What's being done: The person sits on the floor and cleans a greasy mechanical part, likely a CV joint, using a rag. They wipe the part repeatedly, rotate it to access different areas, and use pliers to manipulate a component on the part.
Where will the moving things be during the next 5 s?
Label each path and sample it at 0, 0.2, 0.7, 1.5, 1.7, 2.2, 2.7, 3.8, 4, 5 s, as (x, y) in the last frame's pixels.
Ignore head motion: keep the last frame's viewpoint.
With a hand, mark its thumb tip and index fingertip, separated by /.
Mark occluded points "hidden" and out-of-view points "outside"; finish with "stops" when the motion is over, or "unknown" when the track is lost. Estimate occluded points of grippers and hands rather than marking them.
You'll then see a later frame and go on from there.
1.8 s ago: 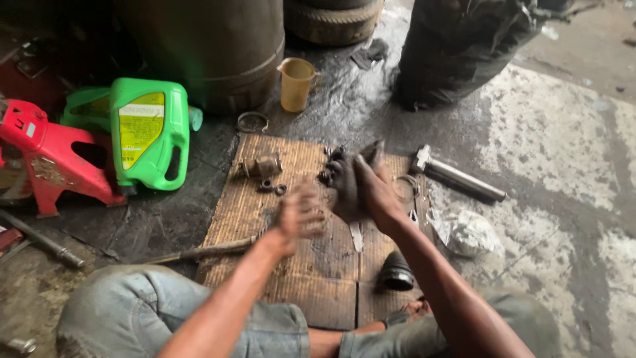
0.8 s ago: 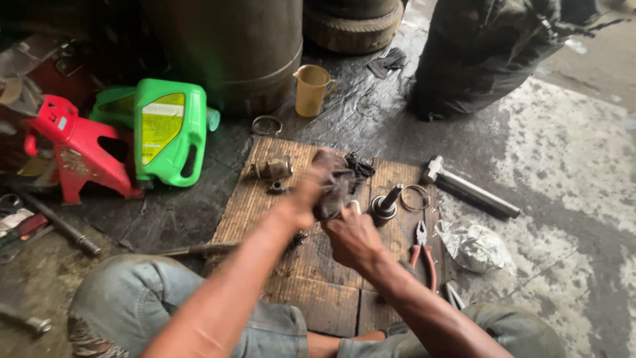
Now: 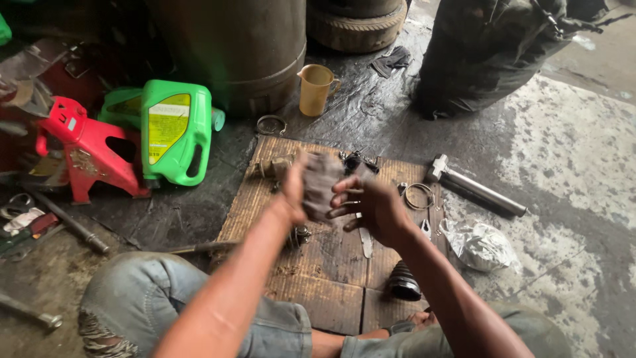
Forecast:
greasy gray rag: (321, 186) (343, 206) (325, 201) (298, 190) (318, 202) (338, 209) (348, 182) (351, 202) (350, 209) (255, 209)
axle shaft with CV joint and rubber boot: (227, 246) (227, 246) (227, 246) (227, 246) (227, 246) (227, 246) (227, 246) (227, 246) (251, 223) (216, 222)
left hand: (316, 164)/(329, 178) (335, 180)/(335, 207) (314, 174)/(328, 180) (294, 153)/(299, 170) (329, 187)/(332, 205) (323, 177)/(334, 202) (309, 185)/(297, 174) (279, 220)/(267, 193) (259, 242)/(254, 226) (278, 234)/(276, 205)
right hand: (357, 180)/(336, 200) (369, 169)/(345, 201) (323, 211)/(323, 179) (304, 239)/(315, 185) (320, 240)/(316, 205) (345, 173)/(330, 200) (349, 170)/(341, 183) (351, 183)/(353, 166) (348, 187)/(354, 174) (260, 214)/(261, 186)

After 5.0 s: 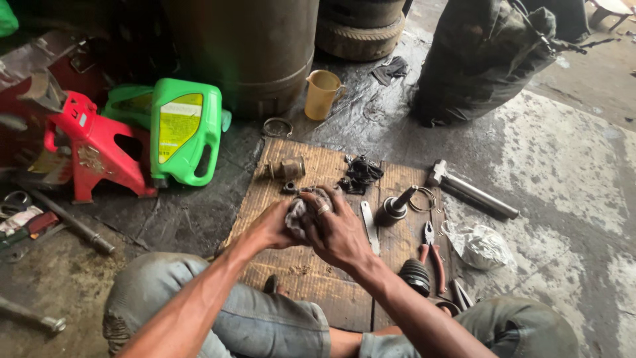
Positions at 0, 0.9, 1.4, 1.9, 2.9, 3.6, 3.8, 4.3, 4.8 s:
greasy gray rag: (300, 214) (370, 202) (359, 198) (306, 204) (312, 202) (349, 205) (371, 176) (366, 190) (376, 209)
axle shaft with CV joint and rubber boot: (281, 225) (267, 201) (261, 207) (265, 225) (275, 220) (275, 216) (281, 217) (288, 204) (280, 211)
left hand: (310, 239)/(305, 210) (307, 219)/(295, 184) (304, 228)/(304, 193) (324, 237)/(322, 224) (313, 228)/(312, 212) (295, 218)/(307, 205) (289, 230)/(305, 207) (293, 222)/(295, 196) (292, 224)/(294, 192)
right hand: (305, 218)/(305, 191) (370, 174)/(361, 173) (376, 175)/(364, 168) (304, 200)/(316, 194) (317, 179)/(318, 180) (354, 184)/(347, 191) (386, 169)/(377, 157) (375, 174)/(362, 177) (372, 185)/(359, 193)

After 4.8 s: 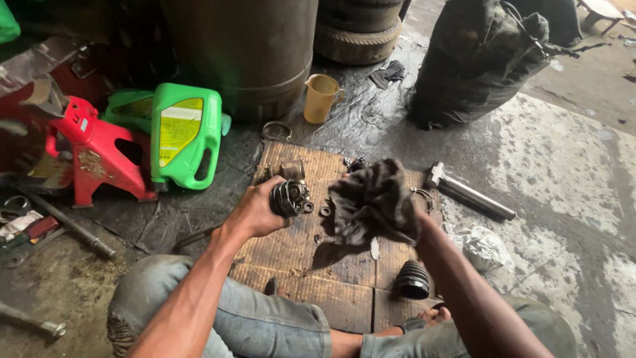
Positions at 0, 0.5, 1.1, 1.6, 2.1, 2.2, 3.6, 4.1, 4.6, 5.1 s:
greasy gray rag: (371, 204) (324, 197) (307, 233) (308, 233) (317, 221) (320, 219) (343, 195) (339, 195) (327, 196) (375, 189)
axle shaft with CV joint and rubber boot: (280, 201) (284, 206) (268, 219) (279, 219) (274, 218) (275, 214) (288, 207) (289, 201) (276, 191) (283, 196)
left hand: (288, 220)/(290, 189) (293, 230)/(299, 204) (302, 212)/(302, 204) (293, 238)/(306, 211) (310, 222)/(301, 213) (307, 214)/(297, 206) (295, 216)/(304, 179) (307, 230)/(298, 183) (283, 208)/(273, 176) (282, 217)/(281, 183)
right hand: (366, 181)/(353, 188) (327, 208)/(329, 195) (316, 217)/(318, 198) (317, 222)/(310, 206) (319, 198)/(324, 198) (318, 194)/(321, 202) (347, 185)/(334, 183) (350, 184)/(335, 186) (350, 187)/(338, 187) (400, 167)/(388, 167)

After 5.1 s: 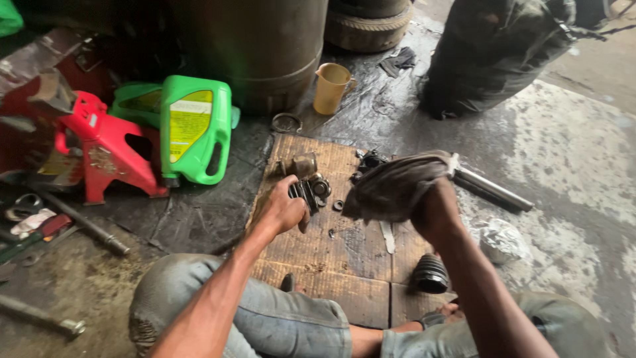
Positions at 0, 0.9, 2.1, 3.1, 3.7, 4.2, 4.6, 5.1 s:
greasy gray rag: (396, 187) (335, 216) (345, 227) (355, 214) (419, 225) (413, 219) (400, 221) (365, 282)
axle shaft with CV joint and rubber boot: (300, 196) (288, 213) (304, 225) (293, 209) (351, 194) (340, 185) (277, 160) (313, 166)
left hand: (300, 218)/(297, 182) (306, 223)/(314, 198) (340, 240)/(338, 213) (315, 215)/(338, 194) (361, 220)/(354, 176) (370, 220)/(360, 167) (303, 180)/(295, 153) (334, 190)/(335, 152)
right hand: (422, 164)/(410, 164) (339, 210)/(332, 188) (338, 219)/(340, 210) (372, 193)/(382, 188) (428, 201)/(412, 196) (424, 203)/(404, 212) (414, 199)/(391, 207) (435, 243)/(434, 239)

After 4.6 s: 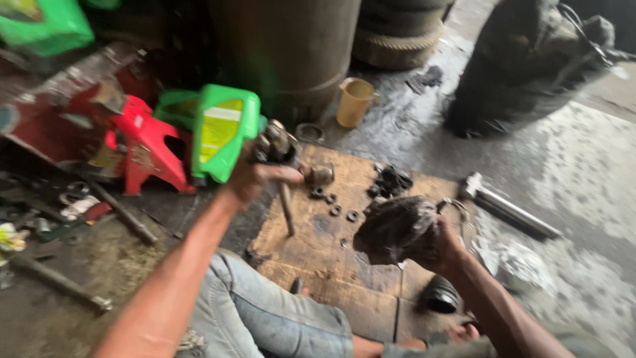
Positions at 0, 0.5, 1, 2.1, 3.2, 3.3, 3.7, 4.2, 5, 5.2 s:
greasy gray rag: (396, 229) (358, 285) (358, 285) (358, 223) (355, 227) (355, 231) (353, 229) (372, 219) (368, 235) (393, 269)
axle shaft with CV joint and rubber boot: (277, 159) (316, 168) (333, 213) (319, 222) (317, 225) (318, 228) (323, 223) (329, 224) (329, 227) (336, 240)
left hand: (298, 178)/(294, 154) (329, 191)/(334, 157) (333, 237)/(349, 205) (344, 239)/(355, 212) (342, 222)/(351, 234) (336, 241)/(346, 224) (338, 242)/(342, 239) (336, 248)/(338, 230) (351, 247)/(341, 207) (353, 265)/(344, 213)
right hand: (416, 210)/(393, 215) (440, 258)/(440, 254) (437, 263)/(455, 269) (370, 235)/(357, 206) (364, 238)/(355, 224) (368, 234)/(354, 223) (364, 224)/(360, 213) (389, 212)/(399, 196) (378, 219)/(372, 211) (388, 236)/(386, 232)

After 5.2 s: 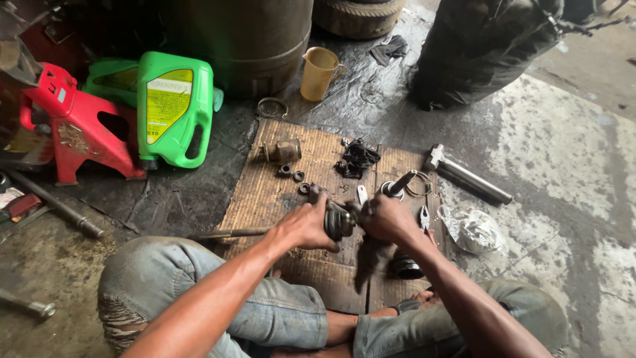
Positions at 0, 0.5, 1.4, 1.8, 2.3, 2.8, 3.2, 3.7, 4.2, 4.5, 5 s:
greasy gray rag: (372, 249) (364, 277) stops
axle shaft with CV joint and rubber boot: (313, 225) (309, 250) stops
red-handled snap ring pliers: hidden hidden hidden hidden hidden hidden outside outside (69, 212) (263, 201) (381, 224)
left hand: (332, 248)/(319, 196) (183, 180)/(165, 152) outside outside outside outside outside outside (192, 110)/(169, 75) (296, 153)/(274, 113) (314, 269)/(315, 227)
right hand: (365, 216)/(362, 211) (229, 195)/(245, 179) outside outside outside outside outside outside (191, 125)/(185, 130) (302, 140)/(297, 140) (366, 203)/(363, 173)

